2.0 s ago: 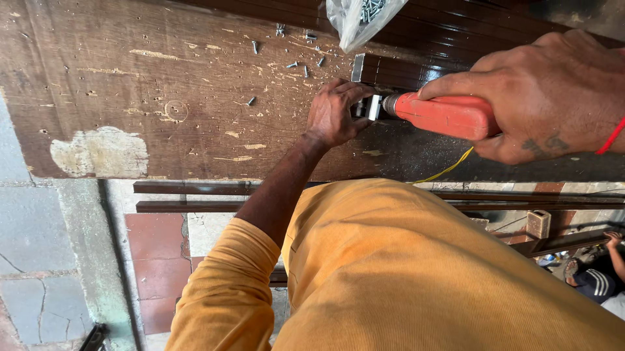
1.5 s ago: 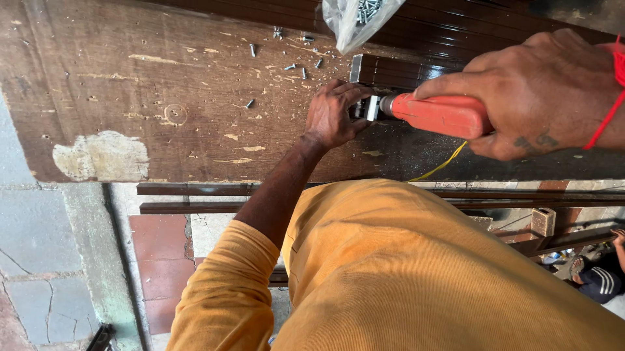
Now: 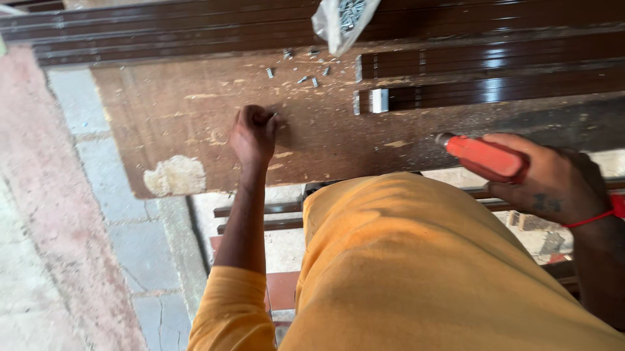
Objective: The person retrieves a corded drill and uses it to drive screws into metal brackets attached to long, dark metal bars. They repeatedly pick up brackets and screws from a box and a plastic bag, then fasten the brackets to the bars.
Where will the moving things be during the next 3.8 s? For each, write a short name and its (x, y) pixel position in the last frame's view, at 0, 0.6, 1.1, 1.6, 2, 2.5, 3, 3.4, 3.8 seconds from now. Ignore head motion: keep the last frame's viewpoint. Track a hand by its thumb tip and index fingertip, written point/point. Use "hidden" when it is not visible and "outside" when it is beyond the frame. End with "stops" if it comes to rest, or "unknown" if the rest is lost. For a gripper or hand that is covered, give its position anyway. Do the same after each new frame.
red corded drill: (482, 157) (481, 161) (450, 179) (451, 183) (497, 167) (452, 185) (441, 177) (444, 175) (439, 177)
small silver screw: (272, 116) (289, 115) (347, 113) (353, 128) (392, 88) (364, 124) (383, 117) stops
left hand: (277, 117)/(265, 113) (290, 111)/(288, 109) (334, 109)/(347, 114) (336, 120)/(345, 124) (369, 100)/(359, 90) (333, 109)/(337, 113) (354, 124)/(355, 130) stops
right hand: (485, 190)/(491, 138) (482, 193)/(489, 144) (453, 219)/(469, 158) (457, 223)/(465, 162) (492, 211)/(515, 154) (453, 220)/(470, 168) (432, 208)/(455, 167) stops

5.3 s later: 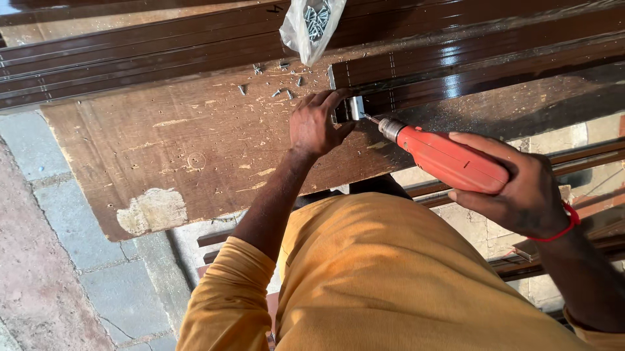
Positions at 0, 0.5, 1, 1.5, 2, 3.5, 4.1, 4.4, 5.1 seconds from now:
red corded drill: (449, 159) (437, 151) (415, 134) (412, 117) (412, 129) (481, 132) (481, 177) (469, 181) (459, 187)
small silver screw: (241, 90) (241, 90) (241, 90) (241, 90) (241, 90) (241, 90) (276, 92) (296, 93) (347, 116)
left hand: (355, 126)/(343, 90) (356, 126)/(348, 94) (355, 129)/(352, 99) (356, 119)/(350, 89) (354, 119)/(350, 89) (336, 112)/(329, 86) (240, 86)/(239, 86) (300, 104)/(302, 102) (331, 111)/(342, 109)
right hand: (455, 197)/(461, 137) (447, 191)/(447, 129) (439, 160)/(410, 111) (433, 146)/(406, 93) (436, 173)/(401, 100) (483, 171)/(480, 99) (480, 215)/(498, 157) (468, 223)/(484, 160) (459, 226)/(472, 165)

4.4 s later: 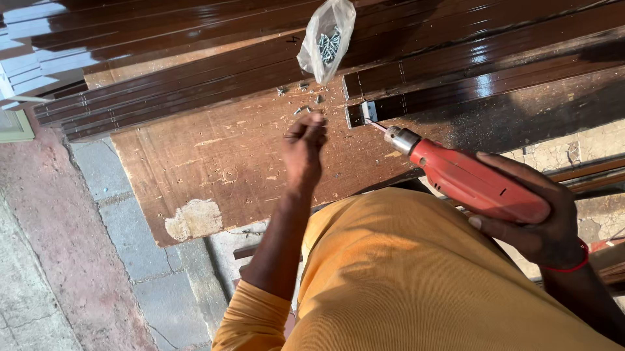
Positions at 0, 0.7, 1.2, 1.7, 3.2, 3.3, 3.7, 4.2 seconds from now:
red corded drill: (474, 181) (465, 188) (473, 183) (546, 156) outside outside outside (620, 116)
small silver screw: (311, 110) (355, 127) (365, 121) (453, 38) (552, 9) (550, 10) (535, 14) (528, 12)
left hand: (316, 120)/(317, 118) (341, 124)/(352, 122) (350, 119)/(362, 116) (420, 47)/(422, 41) unknown
right hand: (476, 223)/(487, 160) (468, 226)/(476, 166) (477, 225)/(487, 164) (534, 191)/(561, 139) (615, 166)/outside (616, 164)/outside (611, 163)/outside (608, 158)/outside

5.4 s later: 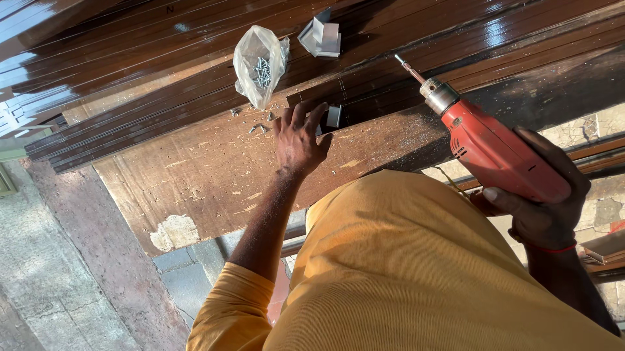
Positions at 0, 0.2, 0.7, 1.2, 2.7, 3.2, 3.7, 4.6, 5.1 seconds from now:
red corded drill: (498, 149) (498, 150) (497, 151) (491, 145) (483, 147) (500, 153) (454, 129) (443, 109) (445, 108)
silver angle bracket: (333, 116) (335, 121) (339, 124) (348, 122) (359, 127) (369, 122) (395, 111) (400, 111) (402, 112)
small silver screw: (399, 59) (397, 58) (396, 60) (387, 58) (392, 52) (380, 79) (378, 115) hidden hidden
left hand: (329, 138)/(322, 103) (338, 139)/(333, 105) (343, 137)/(334, 113) (352, 135)/(344, 112) (359, 136)/(350, 118) (369, 135)/(361, 113) (393, 118)/(390, 99) (402, 123)/(398, 104) (404, 121)/(399, 104)
right hand: (488, 190)/(521, 140) (488, 191)/(521, 139) (486, 191)/(519, 139) (485, 188)/(515, 131) (475, 193)/(509, 129) (494, 199)/(514, 126) (471, 171)/(456, 106) (472, 136)/(432, 87) (485, 128)/(428, 91)

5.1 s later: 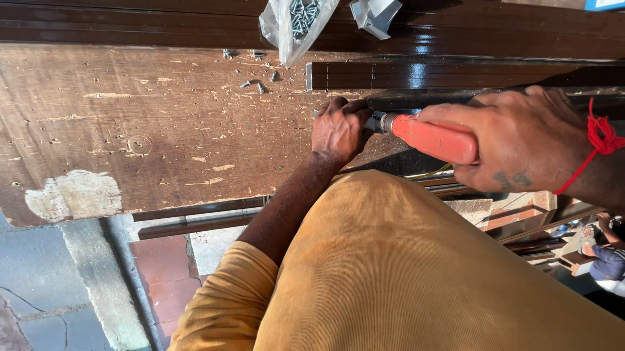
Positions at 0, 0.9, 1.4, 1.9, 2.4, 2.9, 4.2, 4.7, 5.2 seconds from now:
red corded drill: (434, 137) (420, 130) (467, 168) (416, 201) (428, 195) (432, 211) (428, 206) (418, 191) (420, 183)
silver angle bracket: (376, 122) (370, 121) (356, 123) (358, 128) (367, 126) stops
small silver screw: (262, 87) (262, 87) (262, 87) (262, 87) (237, 86) (258, 89) (386, 146) (377, 143) hidden
left hand: (370, 130)/(370, 112) (365, 126)/(364, 112) (346, 128)/(343, 110) (333, 136)/(330, 112) (231, 89)/(216, 91) (248, 84)/(241, 83) (349, 137)/(350, 98) (356, 125)/(359, 104) (352, 125)/(361, 111)
right hand: (462, 166)/(424, 116) (447, 149)/(412, 111) (462, 210)/(482, 145) (406, 230)/(433, 189) (414, 221)/(435, 181) (418, 239)/(450, 195) (421, 237)/(445, 186) (418, 224)/(433, 173) (414, 216)/(430, 160)

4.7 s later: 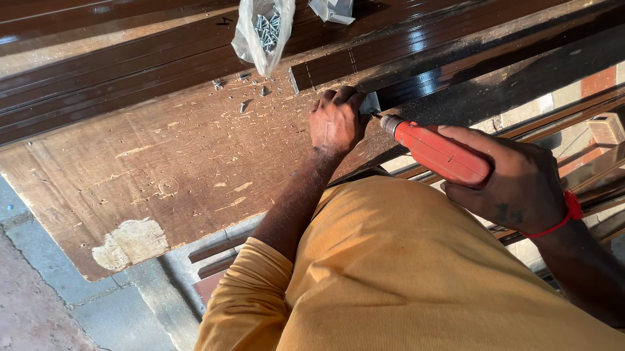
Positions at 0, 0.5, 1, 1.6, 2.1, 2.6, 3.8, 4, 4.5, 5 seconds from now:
red corded drill: (438, 152) (436, 143) (426, 145) (428, 139) (427, 131) (406, 129) (467, 162) (466, 159) (462, 162) (455, 163)
left hand: (363, 111)/(360, 91) (358, 112)/(363, 97) (369, 120)/(368, 103) (370, 121)/(368, 101) (373, 115)/(368, 99) (359, 113)/(358, 92) (234, 94)/(225, 94) (234, 103)/(233, 99) (246, 119)/(238, 119) (244, 111)/(235, 112)
right hand: (449, 186)/(447, 130) (441, 178)/(440, 117) (449, 169)/(418, 114) (459, 165)/(421, 113) (448, 155)/(418, 109) (430, 154)/(407, 104) (458, 197)/(479, 140) (460, 194)/(483, 140) (457, 196)/(474, 142) (451, 200)/(469, 142)

